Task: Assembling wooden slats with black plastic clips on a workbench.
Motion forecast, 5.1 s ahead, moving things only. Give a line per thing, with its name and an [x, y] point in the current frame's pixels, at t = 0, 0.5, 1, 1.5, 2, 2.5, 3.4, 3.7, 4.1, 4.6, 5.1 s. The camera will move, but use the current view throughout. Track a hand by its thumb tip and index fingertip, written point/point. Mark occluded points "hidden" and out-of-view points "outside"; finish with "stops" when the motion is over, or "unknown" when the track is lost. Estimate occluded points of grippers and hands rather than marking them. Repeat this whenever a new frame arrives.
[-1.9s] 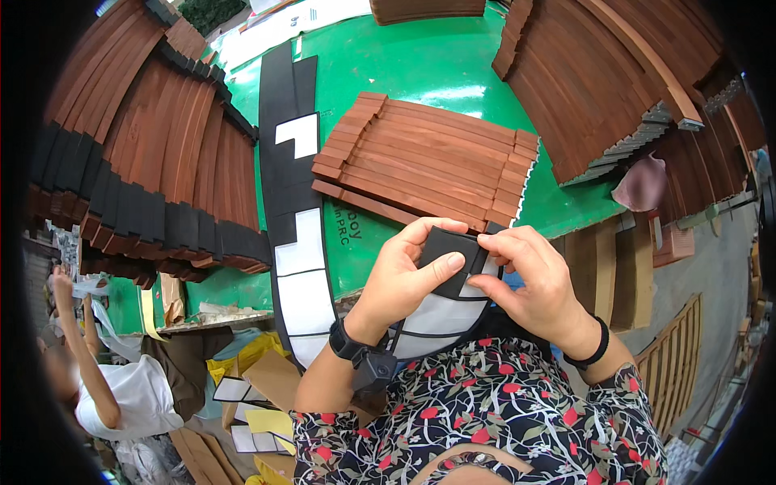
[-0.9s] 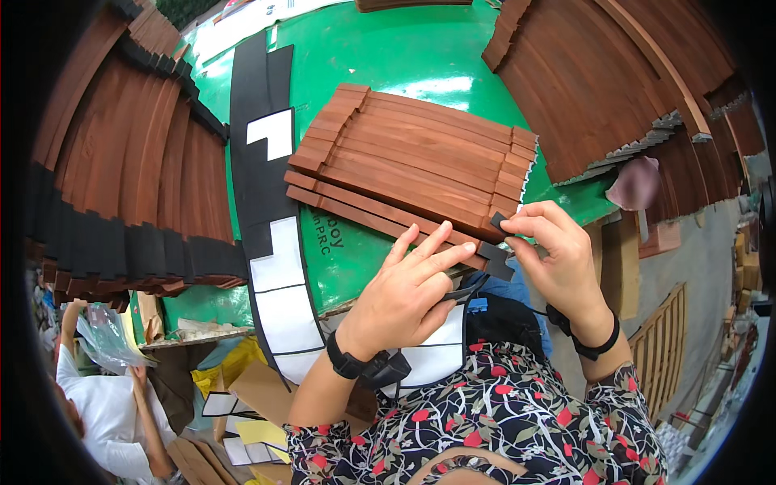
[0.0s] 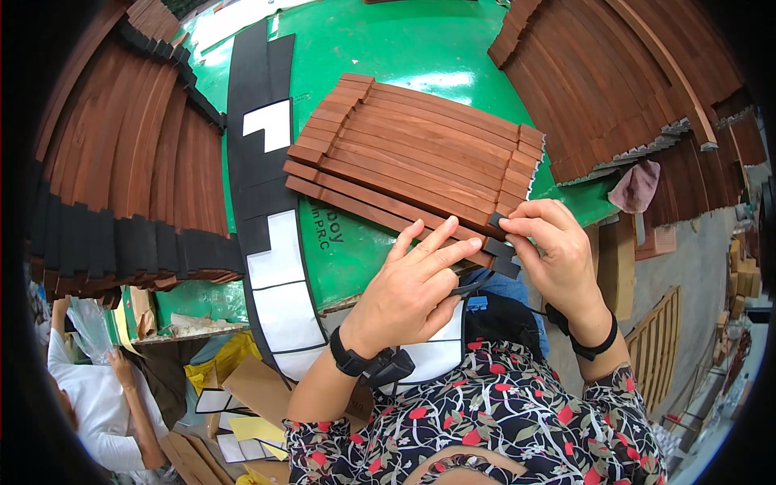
white backing sheet with black pads: [436, 339] [437, 339] [438, 337] [439, 334] [440, 332] [438, 320] [453, 317] [430, 330] [427, 334] stops
black adhesive pad: hidden hidden hidden hidden hidden [468, 265] [557, 253] [562, 195] [513, 206] [506, 211] [504, 210]
right hand: [513, 235]/[512, 223] [514, 236]/[513, 224] [512, 236]/[510, 225] [527, 238]/[511, 222] [532, 230]/[511, 217] [462, 285]/[471, 237] [525, 268]/[577, 236] [554, 205]/[560, 177] [519, 220]/[525, 203] [511, 226]/[520, 213] [509, 225]/[517, 211]

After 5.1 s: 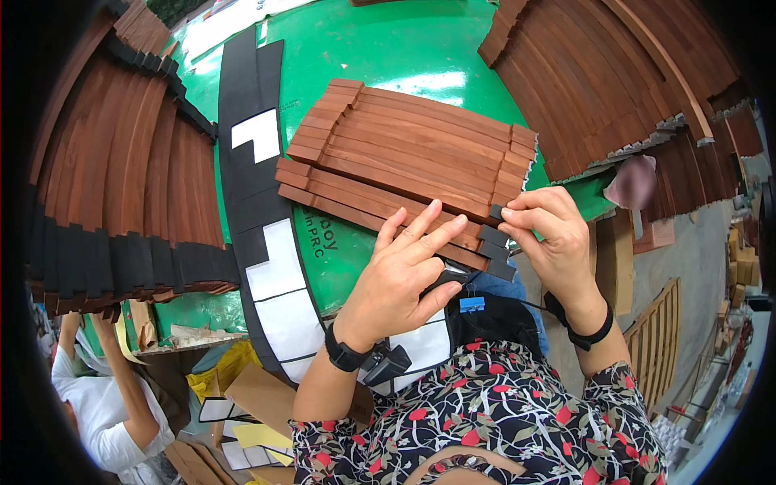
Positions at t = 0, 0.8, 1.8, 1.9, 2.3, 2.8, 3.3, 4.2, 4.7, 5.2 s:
white backing sheet with black pads: [424, 342] hidden [422, 308] [423, 311] [438, 326] [440, 328] [435, 333] [436, 336] [438, 332] [437, 316]
black adhesive pad: hidden hidden [437, 305] [447, 306] [575, 195] [516, 198] [500, 205] [500, 203] [501, 206] [508, 206]
right hand: [504, 227]/[511, 213] [527, 226]/[514, 212] [439, 305]/[449, 292] [442, 306]/[454, 293] [552, 202]/[561, 180] [516, 217]/[522, 197] [507, 223]/[511, 207] [510, 219]/[513, 205] [532, 220]/[516, 202] [540, 229]/[532, 210]

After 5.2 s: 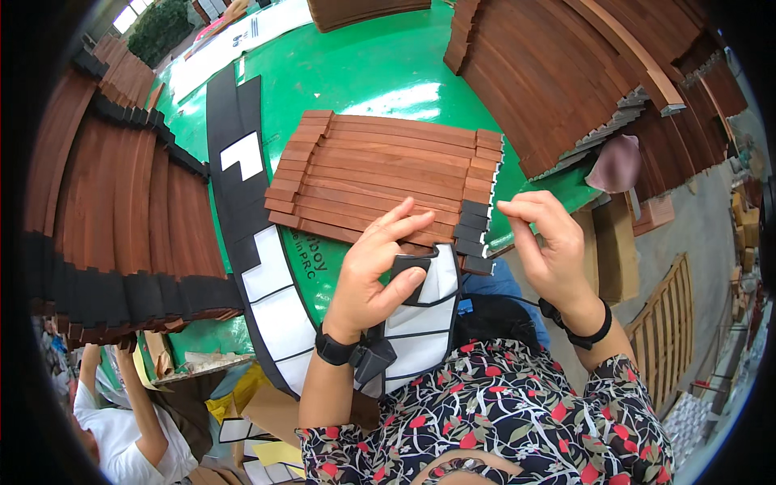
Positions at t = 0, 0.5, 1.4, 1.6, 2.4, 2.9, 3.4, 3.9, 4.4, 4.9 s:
white backing sheet with black pads: [422, 321] [422, 332] [437, 330] [433, 332] [435, 341] stops
black adhesive pad: hidden [431, 275] [441, 300] [535, 199] [480, 192] [474, 197] [485, 193] [481, 195] stops
left hand: [425, 274]/[402, 271] [421, 256]/[419, 255] [420, 255]/[411, 286] [441, 264]/[418, 274] [467, 288]/[435, 286] unknown
right hand: [516, 226]/[502, 209] [445, 313]/[448, 262] [458, 303]/[458, 294] [518, 221]/[517, 171] [489, 200]/[489, 188] [485, 207]/[481, 195] [490, 207]/[488, 196] [490, 208]/[490, 196] [487, 205]/[487, 194] [484, 204]/[486, 197]

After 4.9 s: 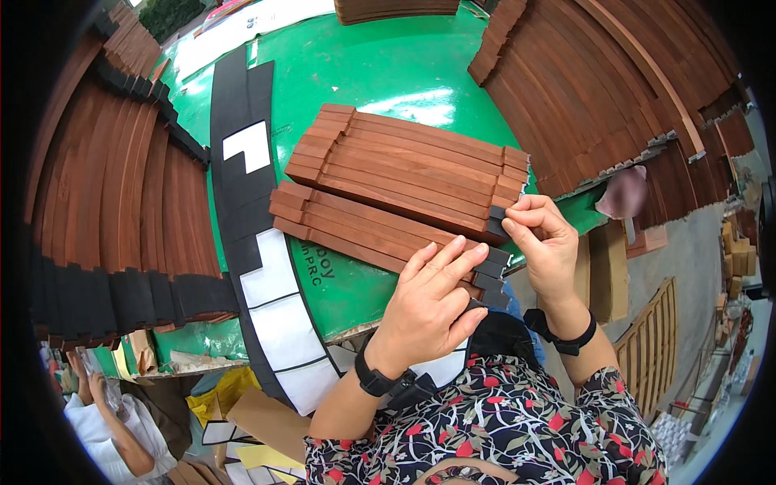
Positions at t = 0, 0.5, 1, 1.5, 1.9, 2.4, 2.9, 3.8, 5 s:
white backing sheet with black pads: [444, 361] [444, 363] [443, 361] [445, 353] [438, 328] [487, 304] [482, 314] hidden [483, 314]
left hand: [480, 315]/[450, 311] [481, 313]/[450, 310] [478, 313]/[453, 308] [473, 309]/[449, 306] [420, 265]/[430, 257] [490, 260]/[482, 218] [490, 273]/[485, 230] unknown

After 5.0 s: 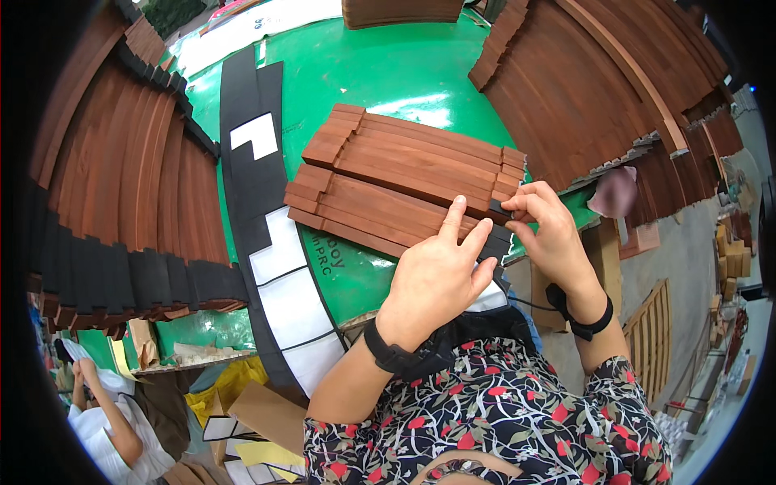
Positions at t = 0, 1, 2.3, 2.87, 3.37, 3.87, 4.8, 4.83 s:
white backing sheet with black pads: [485, 301] [436, 293] [470, 308] [473, 315] [473, 315] [473, 316] [471, 308] [471, 307]
black adhesive pad: hidden [437, 265] [506, 192] [496, 197] stops
left hand: [489, 261]/[483, 224] [457, 211]/[448, 211] [485, 264]/[466, 223] [487, 267]/[471, 226] unknown
right hand: [511, 222]/[510, 205] [461, 288]/[470, 263] [508, 206]/[514, 190] [499, 209]/[506, 198] [499, 211]/[505, 199] [498, 210]/[503, 198] [510, 213]/[503, 197] [512, 212]/[503, 196]

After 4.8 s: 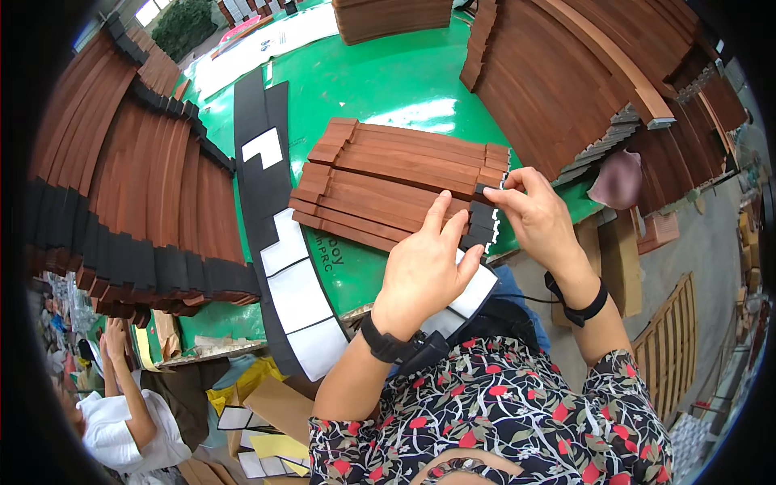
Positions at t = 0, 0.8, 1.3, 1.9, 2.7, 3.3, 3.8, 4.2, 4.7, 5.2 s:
white backing sheet with black pads: [463, 301] [414, 305] [423, 313] [455, 302] [444, 282] [448, 289] stops
black adhesive pad: hidden [425, 252] [434, 248] [468, 246] [507, 182] [489, 188] stops
left hand: [475, 251]/[458, 218] [423, 236]/[425, 225] [429, 269]/[425, 229] [446, 276]/[458, 250] [459, 234]/[441, 208] [456, 251]/[443, 223] [460, 249]/[445, 224] [458, 250]/[443, 223] [456, 248]/[444, 222] [456, 243]/[442, 218]
right hand: [502, 207]/[491, 191] [444, 270]/[449, 237] [438, 273]/[448, 242] [458, 272]/[465, 246] [507, 194]/[516, 186] [496, 198]/[499, 188] unknown

